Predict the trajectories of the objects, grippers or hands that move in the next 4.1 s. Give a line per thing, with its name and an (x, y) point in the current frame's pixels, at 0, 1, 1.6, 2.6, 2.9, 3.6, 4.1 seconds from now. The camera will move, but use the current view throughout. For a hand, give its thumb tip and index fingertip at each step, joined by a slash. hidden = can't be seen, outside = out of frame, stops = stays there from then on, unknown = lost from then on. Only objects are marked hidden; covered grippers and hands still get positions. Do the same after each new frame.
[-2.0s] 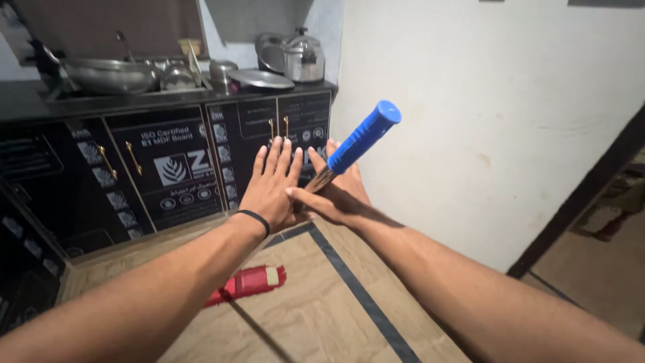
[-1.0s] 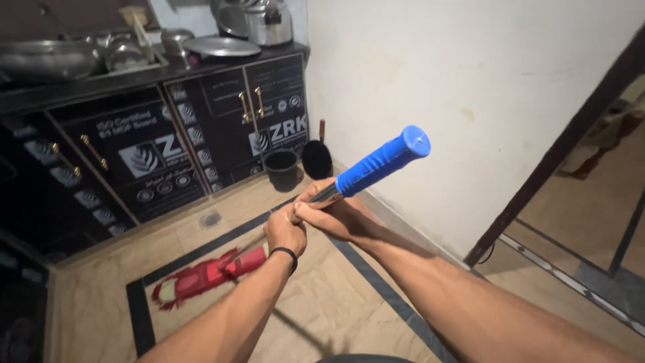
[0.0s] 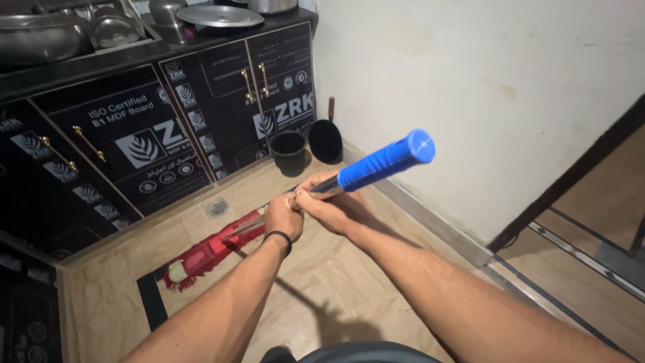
red flat mop with metal pole and blue grip: (322, 188) (297, 193) (341, 210) (366, 173) (355, 157) (353, 156) (396, 167)
left hand: (297, 200)/(301, 202) (284, 201)/(286, 202) (319, 223)/(322, 219) (331, 197)/(335, 195) (327, 179)/(328, 180) (324, 181)/(329, 178) (365, 188)/(363, 190)
right hand: (298, 195)/(299, 196) (270, 200)/(280, 199) (319, 229)/(321, 228) (339, 176)/(340, 181) (329, 157)/(331, 163) (332, 158)/(333, 163) (380, 174)/(381, 176)

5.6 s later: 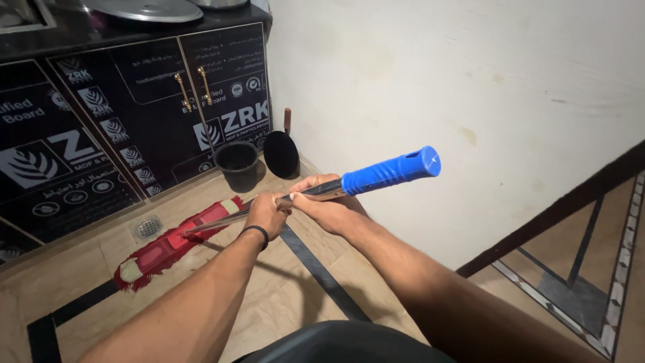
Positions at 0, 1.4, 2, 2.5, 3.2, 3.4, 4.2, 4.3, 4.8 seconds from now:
red flat mop with metal pole and blue grip: (322, 190) (409, 218) (413, 214) (383, 185) (444, 189) (457, 195) (450, 181) (438, 182) (426, 177)
left hand: (287, 207)/(287, 211) (367, 224)/(362, 221) (366, 224)/(365, 220) (342, 196)/(341, 195) (389, 203)/(388, 201) (403, 208)/(401, 206) (400, 197)/(403, 197) (388, 195)/(393, 196) (381, 188)/(379, 189)
right hand: (289, 198)/(293, 198) (399, 233)/(389, 229) (397, 225)/(389, 220) (361, 187)/(358, 184) (427, 193)/(420, 194) (446, 201)/(437, 200) (435, 182)/(430, 183) (424, 182)/(418, 181) (412, 173)/(406, 171)

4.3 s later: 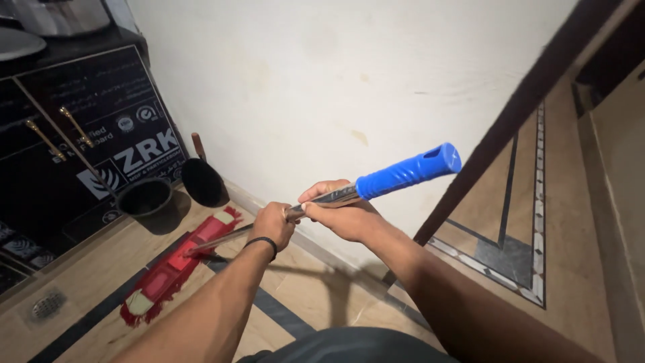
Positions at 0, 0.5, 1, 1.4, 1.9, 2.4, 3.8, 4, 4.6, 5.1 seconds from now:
red flat mop with metal pole and blue grip: (331, 199) (321, 194) (348, 189) (363, 203) (360, 211) (326, 212) (335, 218) (328, 212) (312, 228) (318, 207)
left hand: (291, 219)/(297, 219) (285, 212)/(285, 213) (309, 211)/(300, 190) (322, 223)/(323, 219) (319, 229)/(316, 223) (296, 222)/(297, 215) (299, 233)/(295, 239) (293, 223)/(288, 231) (281, 236)/(278, 234) (282, 225)/(269, 227)
right hand: (305, 207)/(303, 206) (295, 198)/(292, 196) (329, 196)/(327, 194) (350, 215)/(344, 212) (340, 217)/(337, 218) (308, 214)/(301, 209) (312, 225)/(313, 228) (306, 217)/(305, 221) (296, 235)/(286, 225) (290, 212)/(293, 214)

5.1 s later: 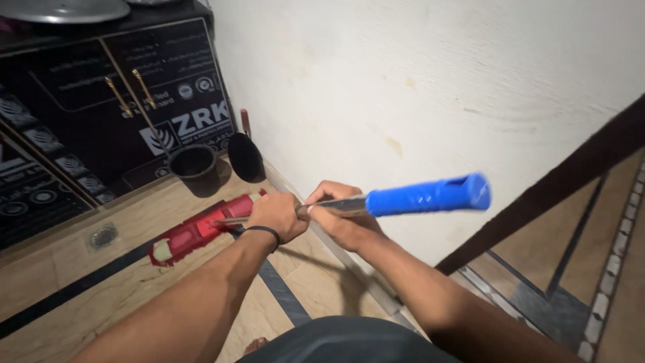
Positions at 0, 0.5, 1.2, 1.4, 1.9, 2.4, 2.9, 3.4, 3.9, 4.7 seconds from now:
red flat mop with metal pole and blue grip: (340, 207) (325, 193) (311, 235) (309, 237) (307, 252) (295, 250) (281, 216) (279, 215) (263, 257) (239, 328)
left hand: (302, 216)/(289, 215) (293, 203)/(290, 210) (284, 237)/(280, 230) (285, 237)/(277, 232) (280, 252)/(276, 247) (269, 250)/(264, 243) (247, 217)/(243, 222) (244, 218)/(239, 219) (240, 257)/(233, 252) (221, 309)/(219, 297)
right hand: (306, 209)/(310, 210) (296, 197)/(299, 201) (292, 246)/(290, 231) (292, 248)/(290, 235) (287, 263)/(286, 251) (269, 259)/(269, 245) (236, 221)/(241, 219) (232, 215)/(233, 216) (217, 267)/(222, 261) outside/(200, 340)

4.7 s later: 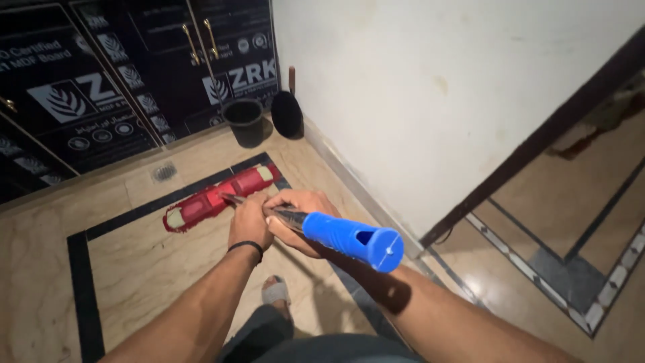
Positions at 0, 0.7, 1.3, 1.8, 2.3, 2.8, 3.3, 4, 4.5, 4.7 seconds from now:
red flat mop with metal pole and blue grip: (290, 218) (247, 209) (215, 167) (225, 185) (233, 226) (247, 265) (214, 232) (118, 222) (79, 264) (60, 277)
left hand: (272, 212)/(271, 203) (237, 204)/(242, 192) (213, 167)/(215, 166) (215, 182)/(215, 175) (216, 220)/(217, 214) (224, 256)/(221, 250) (191, 229)/(189, 227) (111, 217)/(113, 206) (79, 242)/(84, 240) (74, 254)/(77, 249)
right hand: (270, 222)/(269, 208) (223, 213)/(226, 197) (181, 167)/(188, 161) (184, 179)/(191, 174) (190, 228)/(199, 218) (200, 280)/(208, 260) (157, 245)/(169, 233) (55, 232)/(69, 213) outside/(18, 254) outside

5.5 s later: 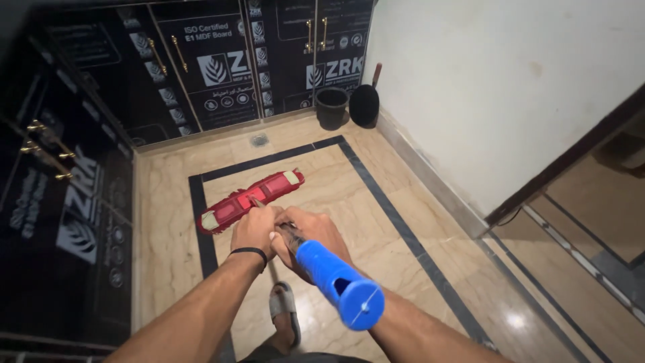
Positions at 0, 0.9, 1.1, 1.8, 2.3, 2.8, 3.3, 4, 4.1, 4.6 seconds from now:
red flat mop with metal pole and blue grip: (292, 239) outside outside outside outside outside outside outside outside outside
left hand: (284, 226)/(283, 220) (226, 353)/(231, 335) outside outside outside outside outside outside outside/(205, 357) (192, 337)/(195, 310)
right hand: (273, 237)/(280, 226) outside outside outside outside outside outside outside outside outside

